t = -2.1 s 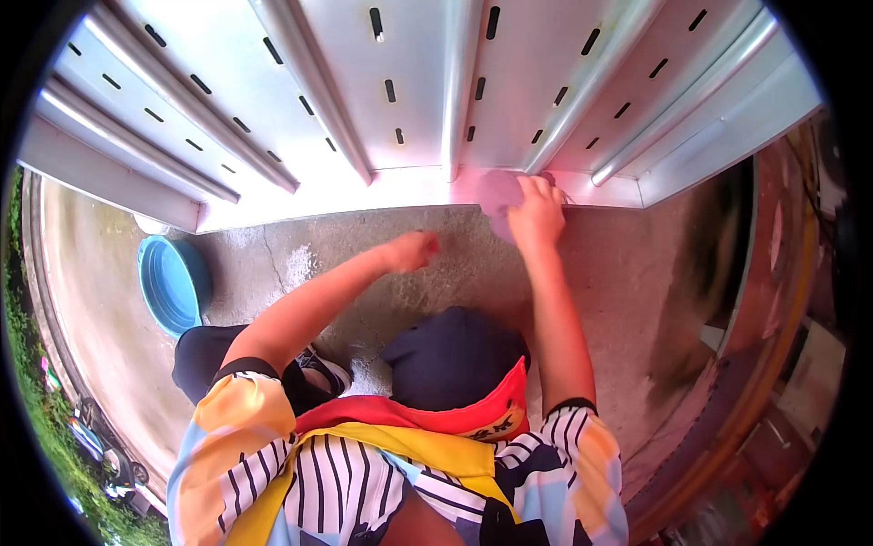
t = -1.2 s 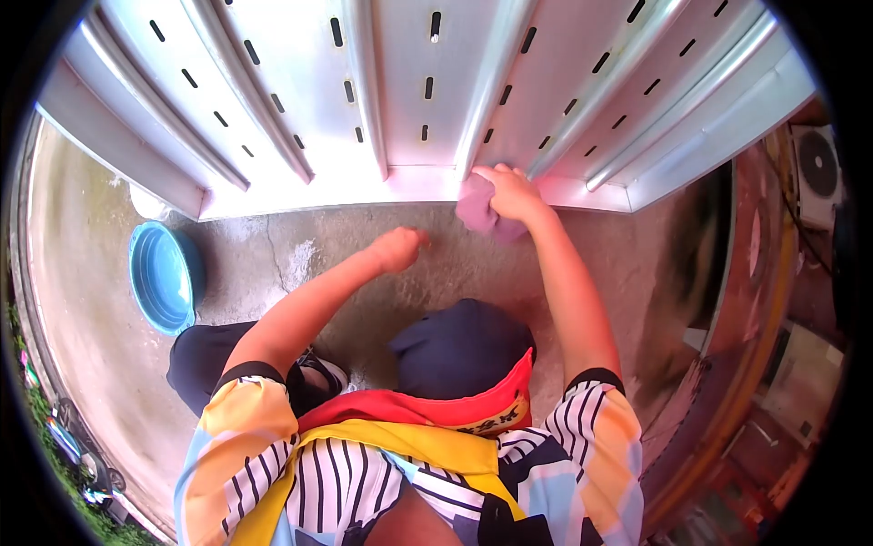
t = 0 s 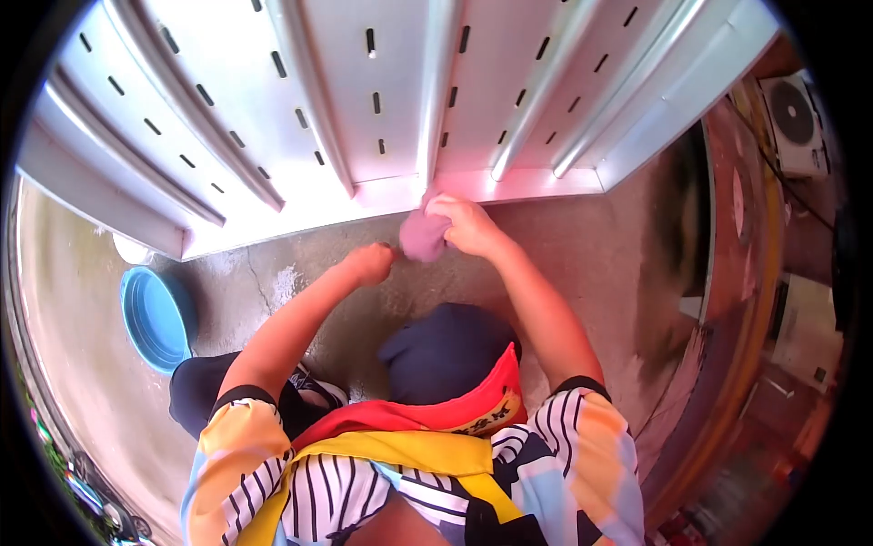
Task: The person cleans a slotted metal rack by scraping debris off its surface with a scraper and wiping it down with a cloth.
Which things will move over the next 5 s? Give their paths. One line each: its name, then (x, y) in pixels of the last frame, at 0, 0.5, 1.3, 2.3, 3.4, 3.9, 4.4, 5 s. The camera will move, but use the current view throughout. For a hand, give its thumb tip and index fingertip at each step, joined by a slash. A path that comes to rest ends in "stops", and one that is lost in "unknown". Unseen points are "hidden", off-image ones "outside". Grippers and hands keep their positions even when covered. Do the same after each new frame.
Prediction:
pink cleaning cloth: (424, 233) (509, 190) (276, 234) (214, 265) (218, 228) (221, 261) (127, 206) (220, 225)
left hand: (385, 265)/(395, 256) (395, 273)/(405, 263) (252, 305)/(259, 292) (221, 307)/(228, 299) (227, 287)/(234, 280) (209, 282)/(207, 263) (142, 233)/(124, 209) (231, 235)/(234, 232)
right hand: (448, 230)/(430, 215) (509, 218)/(507, 194) (295, 231)/(279, 213) (230, 263)/(213, 254) (228, 230)/(221, 228) (216, 257)/(218, 246) (223, 222)/(220, 186) (308, 224)/(301, 202)

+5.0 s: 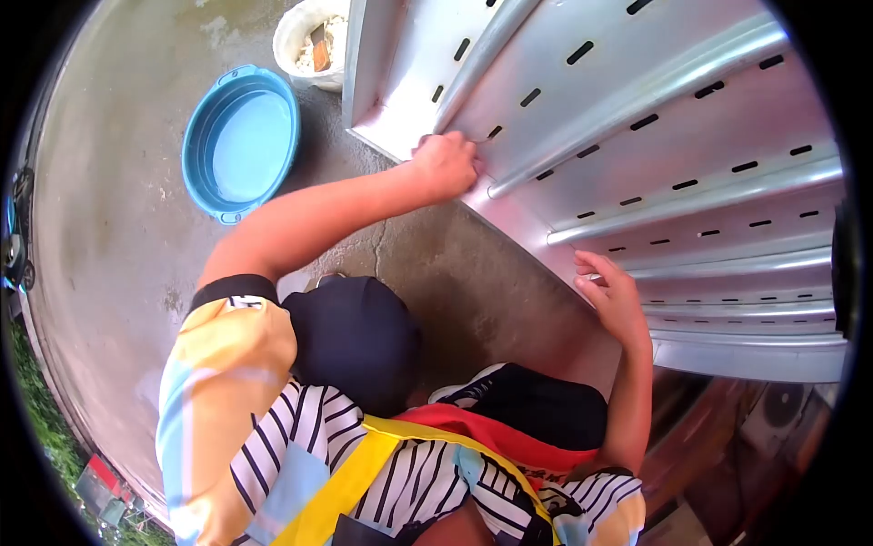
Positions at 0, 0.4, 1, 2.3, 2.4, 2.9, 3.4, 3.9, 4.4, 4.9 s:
pink cleaning cloth: (447, 153) (437, 163) (399, 200) (524, 235) (522, 236) (520, 234) (554, 237) (597, 325) (784, 311) (628, 339)
left hand: (454, 175)/(452, 172) (442, 178)/(445, 166) (417, 187)/(421, 175) (519, 241)/(548, 232) (520, 244)/(555, 235) (524, 246)/(542, 235) (548, 248)/(569, 245) (597, 326)/(609, 308) (523, 339)/(521, 332) (503, 330)/(494, 317)
right hand: (580, 280)/(581, 253) (565, 297)/(562, 271) (567, 281)/(564, 257) (589, 326)/(590, 314) (587, 327)/(587, 316) (586, 321)/(586, 310) (585, 322)/(584, 310) (595, 329)/(611, 296) (805, 309)/(826, 314) (640, 340)/(654, 323)

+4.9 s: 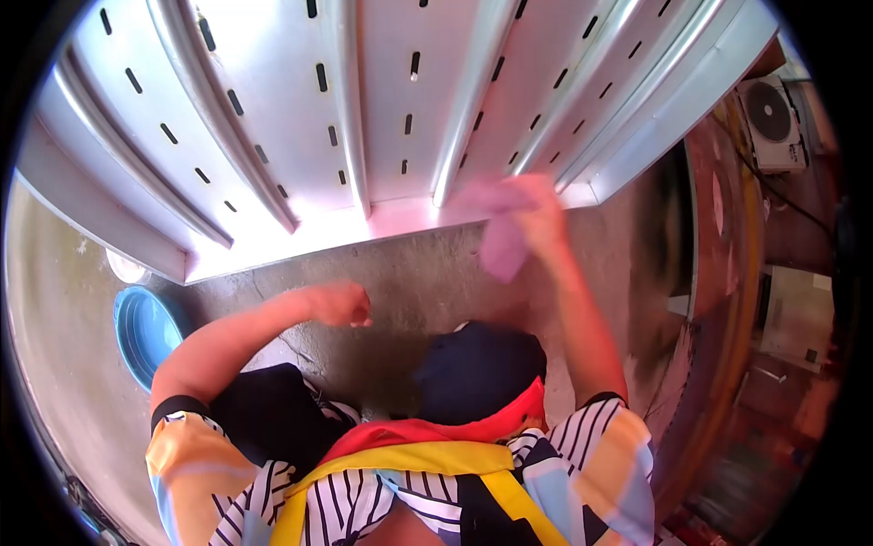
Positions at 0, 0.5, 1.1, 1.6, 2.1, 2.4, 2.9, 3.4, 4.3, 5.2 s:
pink cleaning cloth: (499, 221) (446, 236) (303, 249) (201, 259) (218, 262) (174, 366) hidden hidden hidden hidden
left hand: (368, 323)/(354, 319) (363, 313)/(364, 301) (314, 351)/(305, 333) (283, 399)/(282, 389) (329, 403)/(332, 399) (121, 364)/(176, 318) unknown
right hand: (516, 210)/(509, 182) (453, 234)/(446, 222) (321, 243)/(291, 232) (192, 275)/(190, 267) (236, 294)/(214, 288) outside/(144, 515) unknown

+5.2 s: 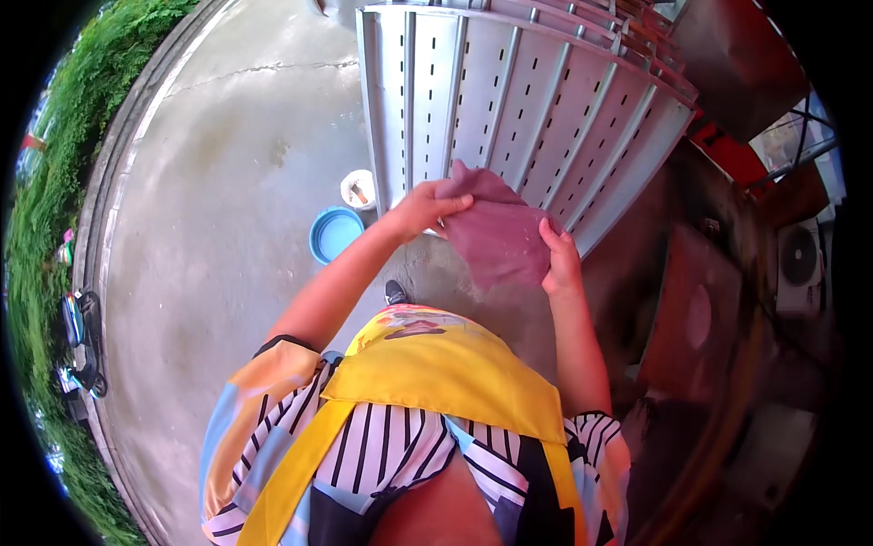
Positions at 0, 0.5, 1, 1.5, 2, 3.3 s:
pink cleaning cloth: (494, 229) (536, 204) (480, 227) (561, 260) (551, 246) (551, 157)
left hand: (471, 198)/(473, 201) (485, 210)/(493, 206) (512, 253)/(531, 209) (452, 269)/(458, 262) (527, 205)/(539, 213) (521, 38)/(535, 17)
right hand: (541, 219)/(527, 210) (549, 180)/(529, 170) (569, 229)/(561, 227) (547, 250)/(541, 227) (586, 229)/(573, 224) (559, 150)/(566, 154)

